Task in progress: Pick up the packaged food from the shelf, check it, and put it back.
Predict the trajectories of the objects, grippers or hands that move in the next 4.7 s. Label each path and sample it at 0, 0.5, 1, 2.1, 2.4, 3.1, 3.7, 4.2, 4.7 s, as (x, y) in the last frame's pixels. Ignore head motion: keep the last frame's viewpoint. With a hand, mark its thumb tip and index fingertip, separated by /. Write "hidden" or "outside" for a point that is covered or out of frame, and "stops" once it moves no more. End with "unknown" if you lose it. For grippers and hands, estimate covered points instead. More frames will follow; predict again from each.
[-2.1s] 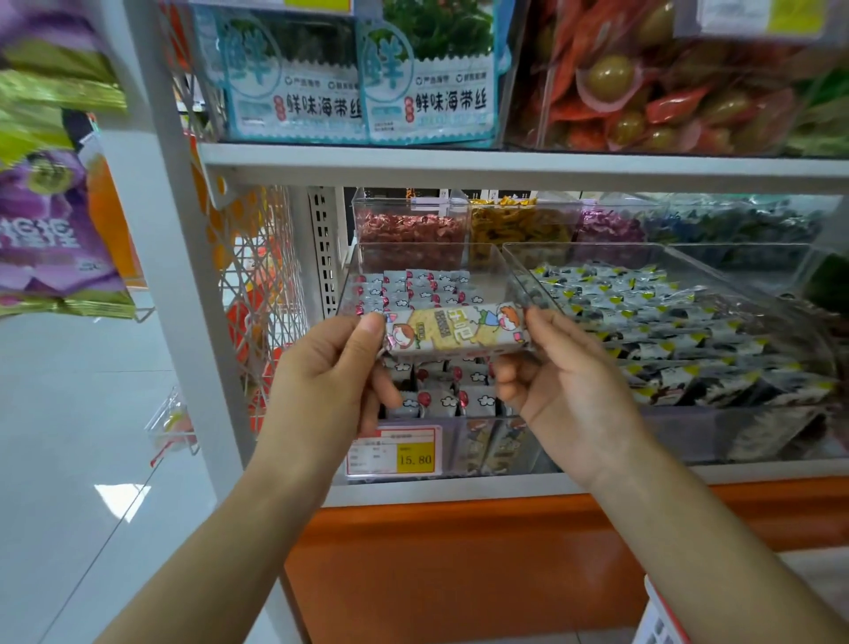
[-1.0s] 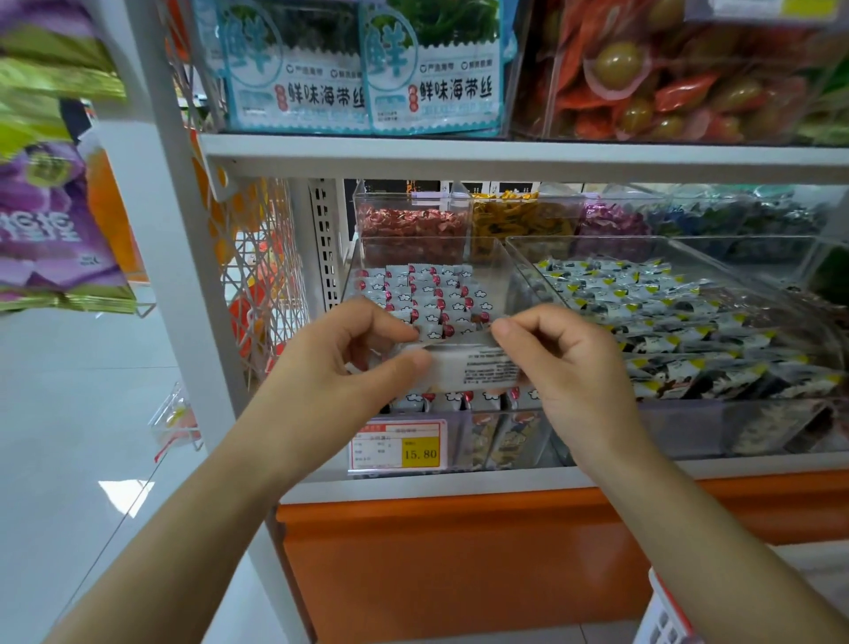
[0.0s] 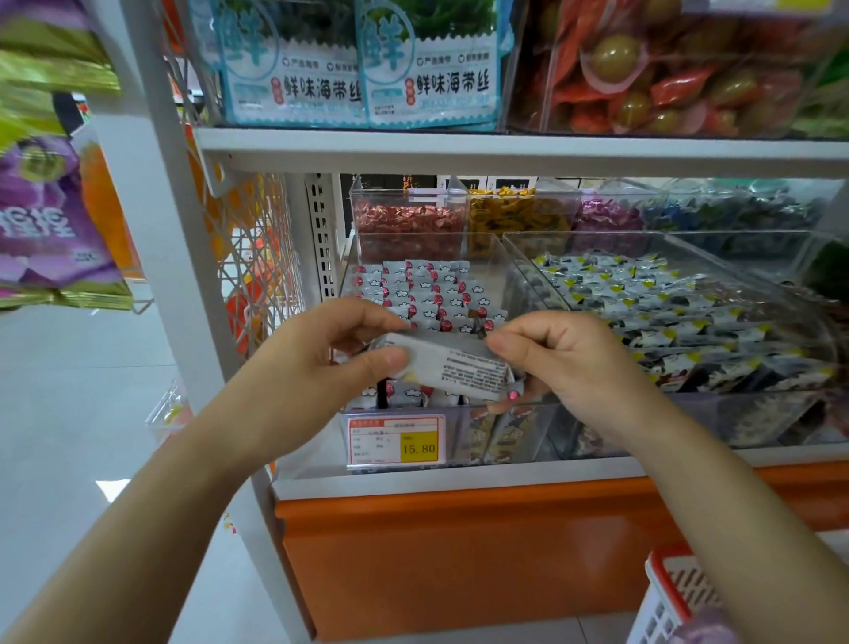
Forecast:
white and yellow cartoon snack bar: (448, 367) (441, 327) (427, 345) hidden hidden hidden hidden hidden hidden
white and yellow cartoon snack bar: hidden hidden hidden (404, 339) (431, 311) (429, 311) (431, 336) (445, 361) (422, 376)
left hand: (404, 349)/(414, 330) (376, 307)/(392, 330) (378, 364)/(375, 315) (371, 355)/(377, 289) (388, 330)/(389, 300) (364, 307)/(369, 341) (386, 323)/(396, 295) (417, 351)/(416, 348) (385, 333)/(386, 370)
right hand: (488, 337)/(473, 360) (477, 321)/(473, 274) (424, 321)/(428, 293) (406, 291)/(402, 297) (491, 273)/(479, 279) (490, 319)/(485, 301) (468, 323)/(452, 306) (470, 321)/(471, 350) (458, 339)/(449, 355)

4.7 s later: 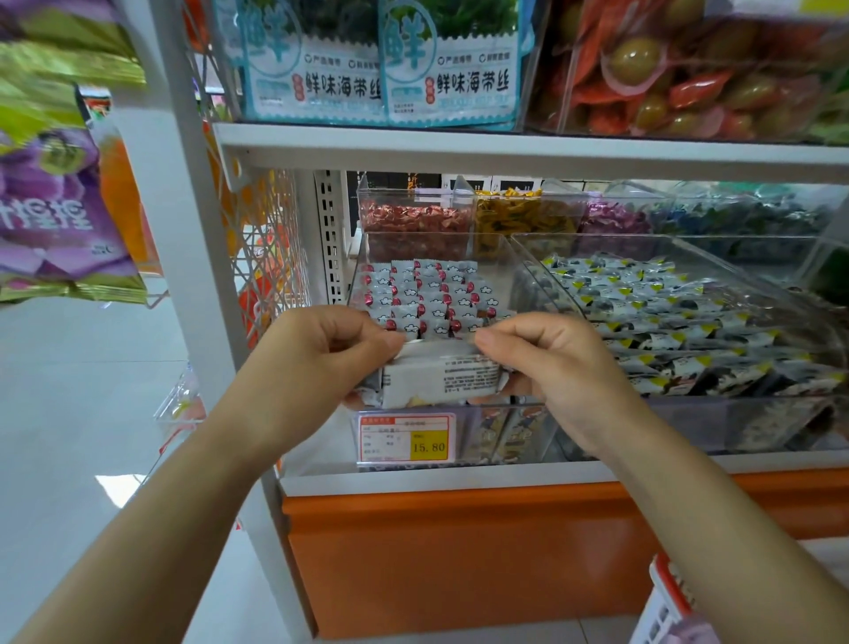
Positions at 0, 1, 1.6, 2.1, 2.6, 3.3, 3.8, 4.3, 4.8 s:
white and yellow cartoon snack bar: (435, 374) (452, 329) (408, 341) hidden hidden hidden hidden hidden hidden
white and yellow cartoon snack bar: hidden hidden hidden hidden (447, 288) (432, 308) (448, 324) (450, 340) (455, 363)
left hand: (399, 331)/(400, 367) (417, 376)/(413, 366) (389, 372)/(388, 338) (370, 354)/(377, 324) (381, 320)/(378, 270) (361, 300)/(367, 312) (389, 333)/(410, 289) (418, 335)/(421, 298) (433, 346)/(427, 344)
right hand: (472, 337)/(462, 354) (457, 291)/(466, 290) (372, 348)/(401, 330) (389, 345)/(397, 336) (492, 244)/(488, 249) (507, 328)/(496, 304) (510, 305)/(510, 324) (482, 324)/(472, 313) (483, 321)/(481, 335)

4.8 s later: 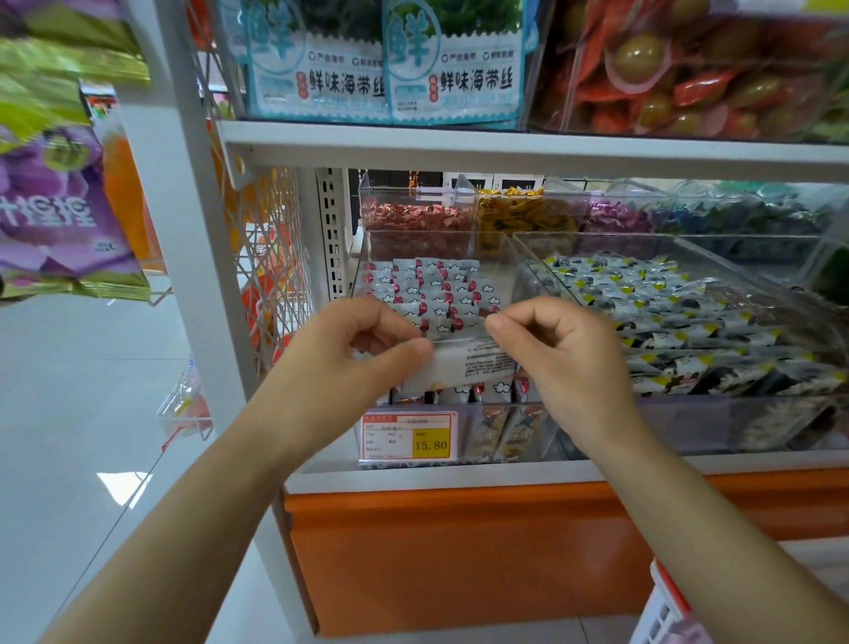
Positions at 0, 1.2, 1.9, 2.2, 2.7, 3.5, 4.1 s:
white and yellow cartoon snack bar: (458, 361) (454, 367) (475, 306) (430, 312) hidden hidden hidden
left hand: (436, 344)/(430, 342) (414, 349)/(432, 335) (440, 367)/(418, 335) (425, 370)/(414, 342) (401, 366)/(385, 316) (402, 316)/(405, 299) (386, 303)/(394, 288)
right hand: (485, 319)/(483, 333) (496, 340)/(482, 359) (493, 282)/(505, 270) (406, 310)/(423, 279) (417, 293)/(399, 296) (518, 296)/(507, 301) (525, 314)/(516, 312)

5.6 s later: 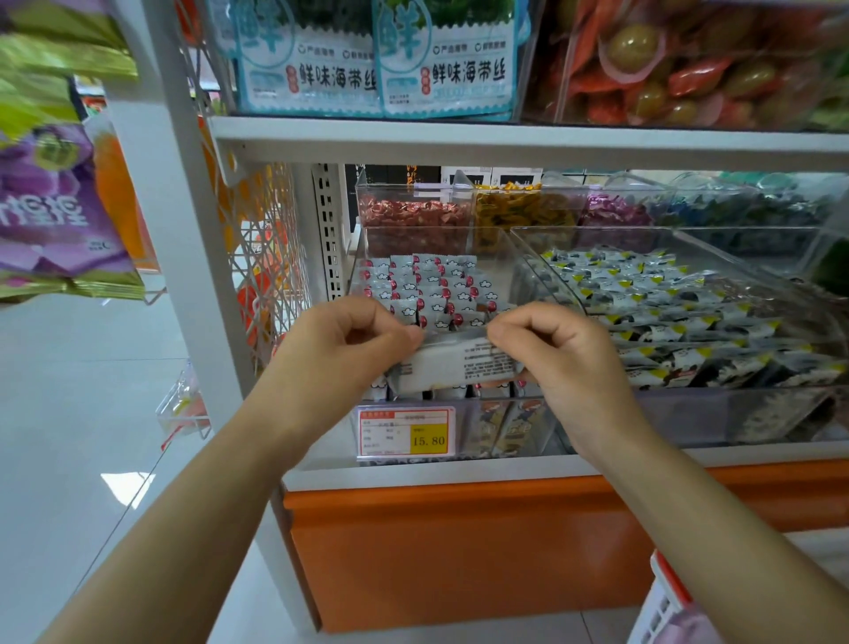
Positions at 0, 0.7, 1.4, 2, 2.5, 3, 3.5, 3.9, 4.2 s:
white and yellow cartoon snack bar: (451, 363) (450, 361) (465, 310) (418, 299) hidden hidden hidden hidden hidden
white and yellow cartoon snack bar: hidden hidden hidden hidden hidden (418, 277) (472, 305) (467, 305) (472, 311)
left hand: (419, 326)/(414, 348) (431, 355)/(424, 339) (414, 298)/(413, 281) (417, 352)/(395, 315) (415, 355)/(392, 313) (399, 329)/(390, 289) (409, 304)/(424, 318) (387, 297)/(405, 334) (395, 295)/(397, 330)
right hand: (485, 326)/(478, 343) (480, 330)/(472, 351) (492, 303)/(482, 291) (397, 299)/(411, 264) (404, 276)/(397, 285) (427, 238)/(431, 246) (531, 289)/(519, 289) (537, 306)/(542, 304) (554, 310)/(545, 286)

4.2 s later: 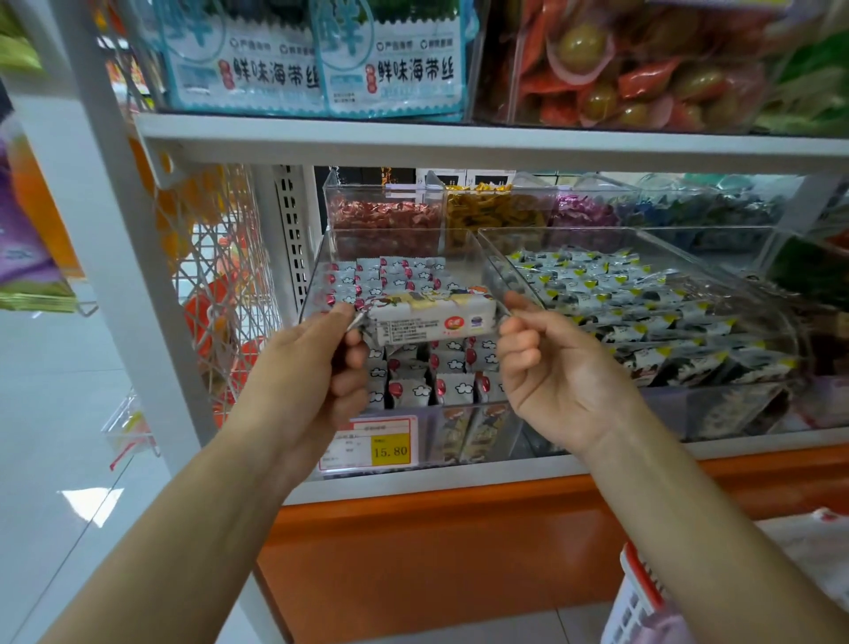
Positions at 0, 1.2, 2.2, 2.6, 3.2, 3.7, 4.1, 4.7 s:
white and yellow cartoon snack bar: (431, 317) (438, 339) (423, 374) (432, 333) (395, 273) hidden hidden hidden
left hand: (351, 302)/(352, 339) (374, 353)/(397, 306) (392, 341)/(392, 368) (404, 341)/(398, 284) (381, 342)/(352, 291) (375, 353)/(345, 306) (377, 352)/(350, 310) (381, 324)/(367, 285)
right hand: (513, 314)/(505, 291) (478, 317)/(458, 309) (464, 330)/(443, 351) (472, 316)/(457, 299) (386, 262)/(398, 244) (360, 303)/(357, 313) (357, 293)/(365, 296) (487, 265)/(477, 272)

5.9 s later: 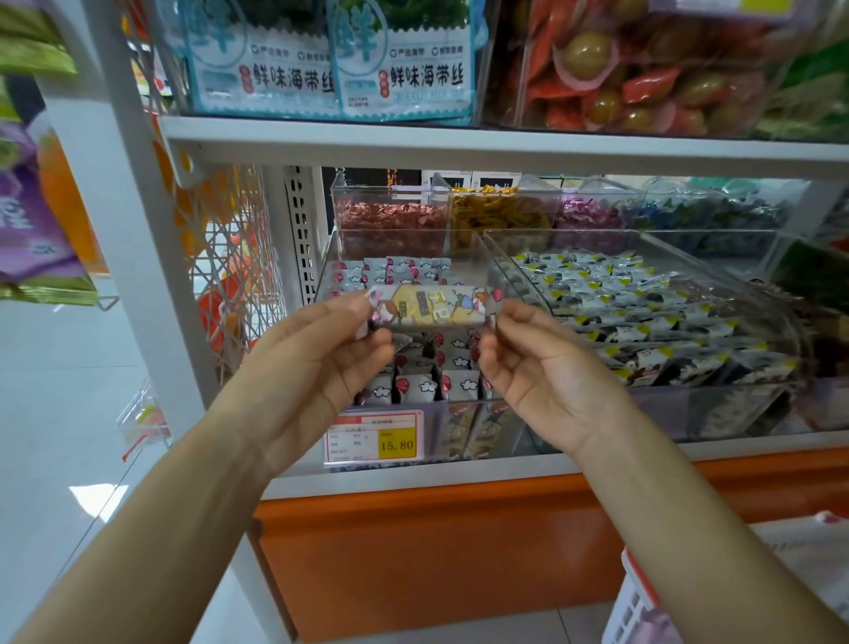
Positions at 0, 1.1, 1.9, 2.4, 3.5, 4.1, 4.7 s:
white and yellow cartoon snack bar: (431, 307) (444, 349) (436, 361) (421, 331) (391, 260) hidden hidden
left hand: (367, 311)/(378, 304) (417, 344)/(418, 321) (407, 351)/(416, 321) (379, 327)/(398, 329) (411, 332)/(382, 305) (411, 335)/(390, 311) (408, 327)/(389, 308)
right hand: (491, 319)/(491, 306) (470, 311)/(469, 333) (469, 328)/(465, 347) (440, 337)/(444, 283) (388, 249)/(396, 230) (380, 267)/(379, 284) (373, 273)/(376, 274)

